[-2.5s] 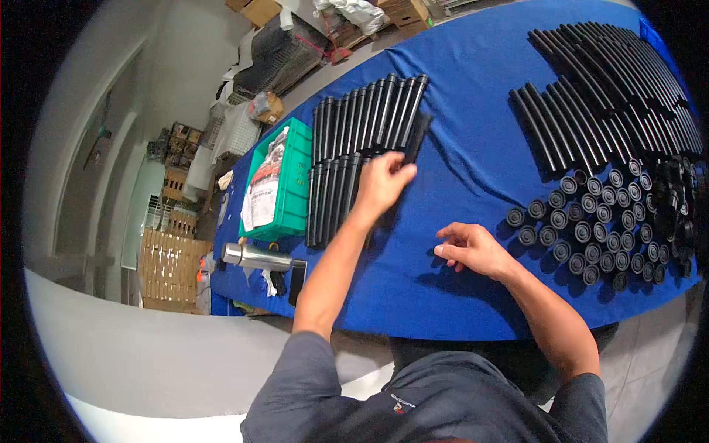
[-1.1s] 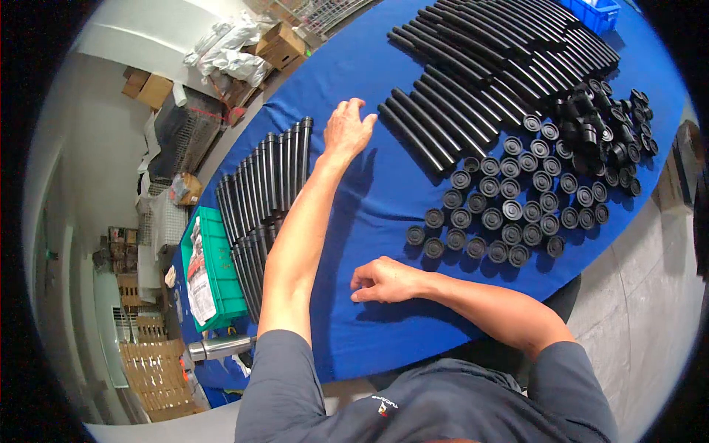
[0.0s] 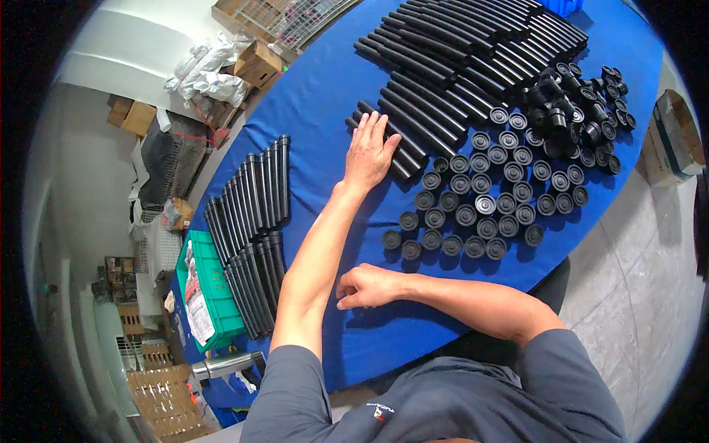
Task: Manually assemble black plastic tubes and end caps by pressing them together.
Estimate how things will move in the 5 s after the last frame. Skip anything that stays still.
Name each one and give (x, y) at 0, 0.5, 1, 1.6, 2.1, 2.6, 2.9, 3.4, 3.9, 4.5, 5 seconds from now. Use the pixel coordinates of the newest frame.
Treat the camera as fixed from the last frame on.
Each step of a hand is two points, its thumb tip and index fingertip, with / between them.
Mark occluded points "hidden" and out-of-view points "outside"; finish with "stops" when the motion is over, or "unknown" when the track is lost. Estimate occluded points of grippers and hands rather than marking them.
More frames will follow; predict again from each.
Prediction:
black plastic tube: hidden hidden hidden hidden hidden hidden hidden hidden hidden (382, 53) (331, 177)
black plastic tube: hidden hidden hidden hidden (337, 137) (361, 163) (358, 166) (367, 163) stops
black plastic tube: hidden hidden hidden hidden (349, 135) (379, 159) stops
left hand: (399, 138)/(385, 116) (397, 101)/(394, 80) (422, 71)/(435, 60) (412, 71)/(432, 63) (354, 148)/(365, 140) (378, 176)/(386, 161) (360, 174)/(365, 152) (356, 168)/(362, 149) (431, 60)/(439, 47) (385, 59)/(390, 43) (331, 186)/(337, 172)

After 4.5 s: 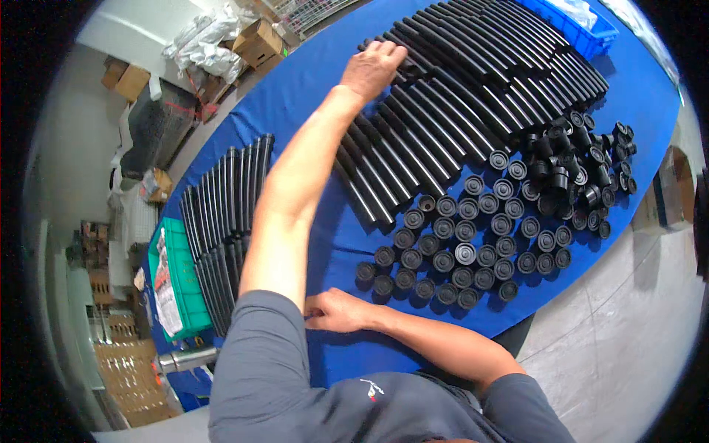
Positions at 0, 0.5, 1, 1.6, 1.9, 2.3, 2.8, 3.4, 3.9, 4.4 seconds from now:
black plastic tube: (390, 63) (314, 189) (325, 199) (340, 182) (337, 183) (340, 178) (339, 182) (305, 222) (293, 319) (294, 315)
black plastic tube: (351, 190) (351, 190) (351, 190) (351, 190) (347, 186) (351, 181) (347, 186) (312, 227) (301, 325) (298, 325)
left hand: (391, 69)/(401, 53) (313, 198)/(320, 186) (326, 198)/(323, 181) (375, 188)/(369, 169) (366, 181)/(359, 166) (375, 179)/(363, 153) (357, 185)/(346, 165) (315, 250)/(309, 216) (306, 339)/(298, 315) (306, 334)/(289, 314)
right hand: (309, 325)/(310, 315) (316, 324)/(317, 312) (321, 326)/(324, 313) (322, 331)/(325, 317) (321, 329)/(322, 316) (321, 328)/(322, 316) (322, 326)/(322, 311) (320, 336)/(329, 327) (319, 332)/(335, 331) (318, 298)/(323, 299)

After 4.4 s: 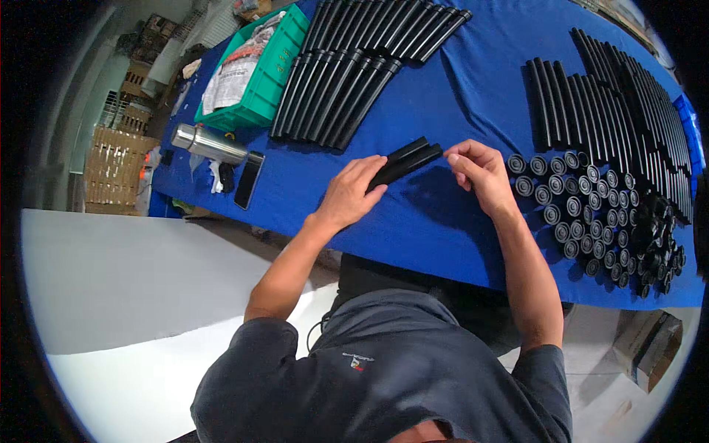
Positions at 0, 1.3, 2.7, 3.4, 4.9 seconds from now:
black plastic tube: (387, 161) hidden (371, 162) (489, 97) (395, 188)
black plastic tube: (401, 168) hidden (384, 173) (505, 103) (503, 112)
round black end cap: (516, 164) (514, 162) (427, 113) stops
left hand: (382, 187)/(383, 156) (501, 167)/(515, 145) (365, 194)/(369, 160) (495, 116)/(485, 85) (385, 199)/(377, 161)
right hand: (450, 156)/(449, 161) (427, 170)/(422, 153) (423, 194)/(441, 196) (434, 175)/(453, 184) (411, 207)/(400, 177)

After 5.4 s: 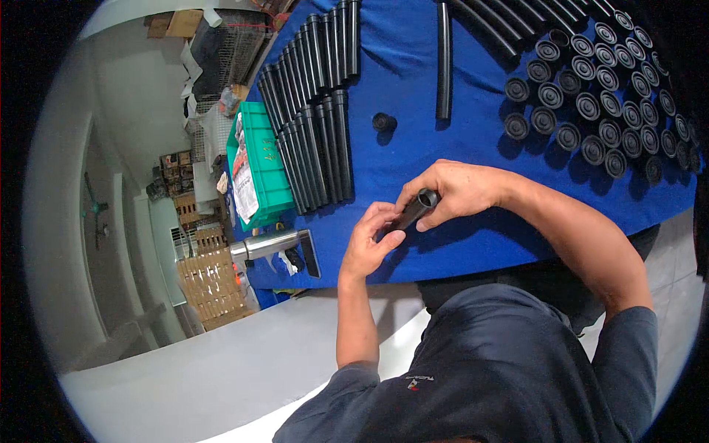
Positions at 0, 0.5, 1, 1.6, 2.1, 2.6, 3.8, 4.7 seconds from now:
black plastic tube: (405, 216) (411, 215) (371, 217) (401, 203) (405, 219) (404, 221) (413, 196) (389, 222)
round black end cap: (383, 122) (383, 122) (383, 122) (383, 122) (383, 122) (383, 122) (381, 124) (417, 157)
left hand: (403, 232)/(398, 212) (413, 236)/(407, 215) (369, 232)/(367, 209) (413, 232)/(405, 216) (412, 225)/(400, 208) (398, 231)/(402, 210) (395, 127)/(380, 106) (435, 209)/(433, 194)
right hand: (423, 229)/(399, 213) (424, 231)/(399, 219) (425, 232)/(392, 196) (427, 203)/(410, 190) (429, 228)/(392, 214) (425, 235)/(393, 220) (428, 181)/(417, 165) (424, 168)/(416, 151)

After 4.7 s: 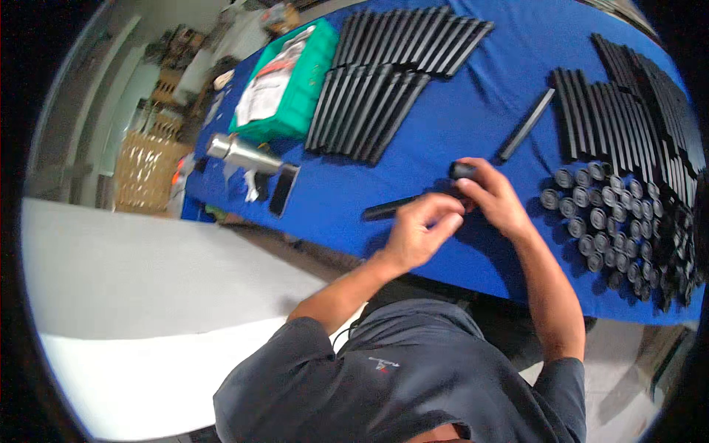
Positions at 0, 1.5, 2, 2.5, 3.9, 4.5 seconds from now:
black plastic tube: (408, 205) (392, 172) (393, 177) (404, 187) (411, 199) (406, 190)
round black end cap: (462, 171) (460, 179) (456, 182) (464, 185) (468, 190) hidden
left hand: (454, 217)/(458, 205) (425, 176)/(415, 163) (424, 177)/(415, 169) (400, 182)/(415, 170) (417, 205)/(421, 184) (389, 193)/(397, 178)
right hand: (459, 181)/(456, 166) (457, 192)/(457, 170) (455, 193)/(452, 173) (457, 198)/(458, 174) (457, 206)/(453, 183) (440, 201)/(442, 183)

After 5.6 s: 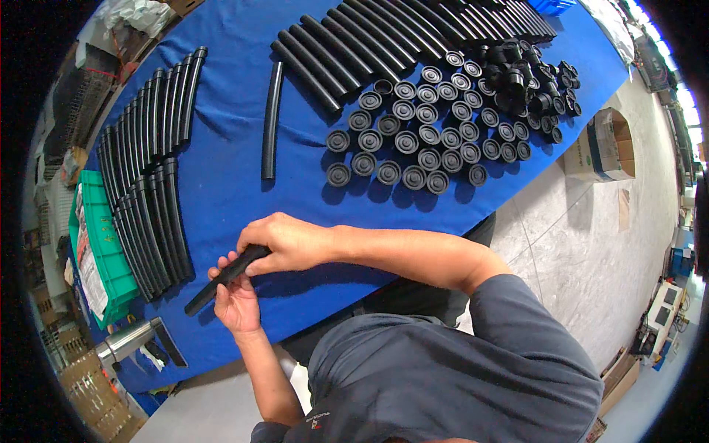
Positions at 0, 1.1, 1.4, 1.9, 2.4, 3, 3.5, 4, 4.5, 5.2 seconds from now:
black plastic tube: (229, 274) (231, 269) (233, 273) (234, 271) (237, 267) (241, 271) (235, 270) (221, 268) (212, 268) (219, 263)
left hand: (216, 289)/(213, 267) (238, 281)/(223, 273) (244, 265)/(225, 249) (240, 265)/(225, 250) (250, 267)/(236, 255) (256, 264)/(232, 247) (226, 290)/(249, 276) (203, 280)/(206, 257) (205, 272)/(207, 255) (209, 273)/(207, 253)
right hand: (257, 269)/(243, 252) (257, 259)/(247, 246) (263, 260)/(250, 248) (262, 258)/(247, 244) (269, 253)/(248, 234) (271, 255)/(256, 237) (259, 258)/(245, 243) (256, 263)/(237, 249) (250, 267)/(241, 245) (252, 261)/(241, 245)

